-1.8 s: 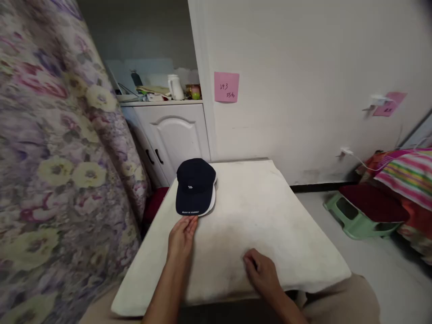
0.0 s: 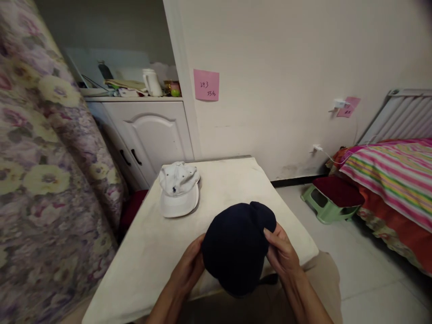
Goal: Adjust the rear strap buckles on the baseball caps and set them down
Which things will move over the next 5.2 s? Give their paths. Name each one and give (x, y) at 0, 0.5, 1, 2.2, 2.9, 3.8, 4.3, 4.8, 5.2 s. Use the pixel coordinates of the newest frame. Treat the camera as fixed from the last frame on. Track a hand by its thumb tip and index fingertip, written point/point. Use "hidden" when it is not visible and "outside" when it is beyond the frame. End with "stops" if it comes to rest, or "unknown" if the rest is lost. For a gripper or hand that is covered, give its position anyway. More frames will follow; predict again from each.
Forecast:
navy baseball cap: (238, 247) (238, 238) (241, 298) outside outside (243, 308) (239, 308) (245, 310) (247, 314)
left hand: (203, 239)/(213, 235) (204, 236)/(210, 218) (193, 283)/(202, 273) (209, 301)/(215, 294) (223, 306)/(222, 309) (216, 300)/(213, 312) (211, 279)/(210, 289) (230, 299)/(227, 309) (230, 303)/(226, 312)
right hand: (265, 230)/(259, 209) (275, 230)/(266, 214) (290, 292)/(274, 278) outside/(295, 317) (287, 293)/(284, 290) (269, 269)/(269, 277) (273, 309)/(266, 297) (275, 294)/(269, 287) (265, 250)/(261, 262)

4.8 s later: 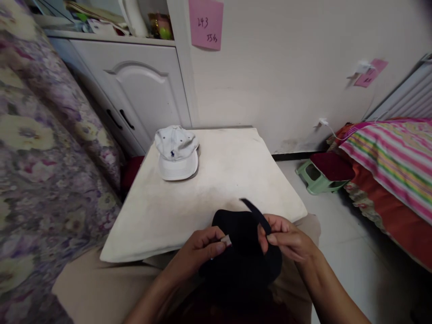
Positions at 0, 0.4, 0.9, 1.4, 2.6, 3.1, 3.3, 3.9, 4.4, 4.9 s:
navy baseball cap: (241, 252) (242, 255) (241, 258) (241, 258) (240, 263) (236, 261) (237, 261) stops
left hand: (227, 244)/(224, 252) (227, 247)/(223, 254) (222, 248)/(222, 252) (221, 249)/(221, 253) (225, 258)/(225, 253) (221, 253)/(218, 254) (222, 252)/(217, 254) (223, 250)/(219, 251) stops
right hand: (268, 241)/(263, 237) (263, 208)/(258, 217) (244, 232)/(246, 239) (237, 233)/(243, 238) (226, 254)/(231, 244) (231, 241)/(235, 247) (229, 242)/(233, 248) (230, 243)/(234, 249) (231, 245)/(235, 251) (233, 247)/(235, 253)

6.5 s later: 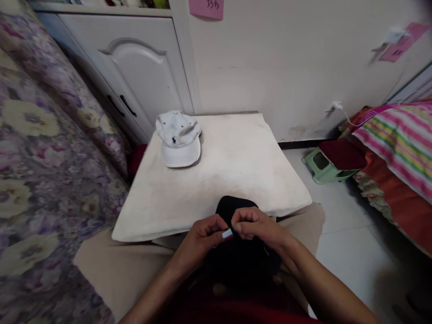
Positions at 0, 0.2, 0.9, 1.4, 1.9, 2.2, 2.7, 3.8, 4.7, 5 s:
left hand: (231, 232)/(227, 236) (230, 230)/(226, 234) (227, 229)/(222, 236) (224, 230)/(228, 240) (224, 234)/(229, 239) (227, 235)/(232, 240) (229, 236)/(231, 239) (235, 239)/(237, 244) (234, 239)/(227, 245) (233, 243)/(230, 247)
right hand: (234, 229)/(236, 231) (234, 228)/(235, 229) (232, 225)/(234, 229) (230, 228)/(231, 232) (232, 225)/(234, 229) (232, 226)/(233, 228) (238, 225)/(237, 225) (240, 235)/(242, 234) (237, 246)/(235, 239) (240, 246)/(237, 239)

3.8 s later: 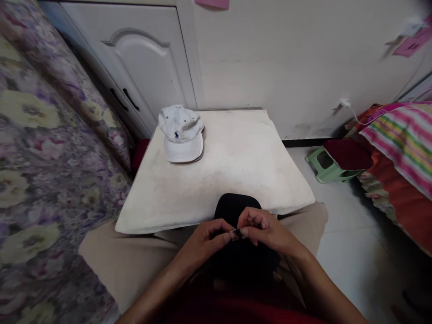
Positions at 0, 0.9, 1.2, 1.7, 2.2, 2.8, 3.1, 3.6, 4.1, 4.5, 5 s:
left hand: (234, 236)/(236, 241) (233, 236)/(226, 242) (232, 240)/(229, 244) (228, 243)/(226, 245) (227, 244)/(221, 247) (227, 228)/(231, 237) (232, 238)/(234, 246) (237, 246)/(233, 248) (236, 246)/(235, 250) (232, 238)/(230, 241) (224, 209)/(232, 236)
right hand: (240, 232)/(241, 231) (237, 243)/(234, 236) (239, 243)/(237, 236) (240, 245)/(239, 239) (241, 246)/(240, 239) (239, 252)/(240, 239) (239, 252)/(240, 239) (235, 242)/(240, 245) (236, 248)/(241, 244) (252, 235)/(249, 229) (255, 221)/(254, 223)

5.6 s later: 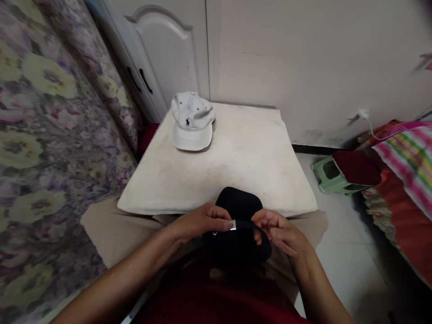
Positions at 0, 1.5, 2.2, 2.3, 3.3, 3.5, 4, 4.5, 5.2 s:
left hand: (237, 227)/(230, 233) (223, 204)/(222, 207) (227, 228)/(226, 226) (228, 229)/(227, 225) (228, 230)/(228, 228) (228, 228)/(229, 226) (229, 227)/(231, 224) (219, 238)/(224, 230) (227, 222)/(228, 223)
right hand: (268, 233)/(253, 221) (239, 220)/(243, 221) (235, 225)/(231, 218) (235, 227)/(228, 217) (237, 225)/(241, 228) (236, 225)/(241, 228) (238, 226)/(242, 228) (239, 225)/(244, 227) (238, 218)/(242, 222)

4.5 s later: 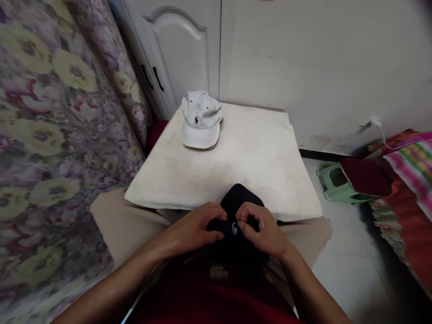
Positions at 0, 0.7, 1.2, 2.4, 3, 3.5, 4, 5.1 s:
left hand: (221, 236)/(227, 228) (230, 220)/(231, 222) (232, 221)/(233, 221) (232, 223)/(232, 222) (233, 225)/(235, 222) (233, 224)/(231, 223) stops
right hand: (241, 224)/(246, 227) (241, 218)/(245, 221) (241, 218)/(246, 222) (238, 220)/(239, 217) (239, 216)/(240, 212) (239, 220)/(239, 213) (239, 219)/(239, 210) (243, 216)/(241, 213)

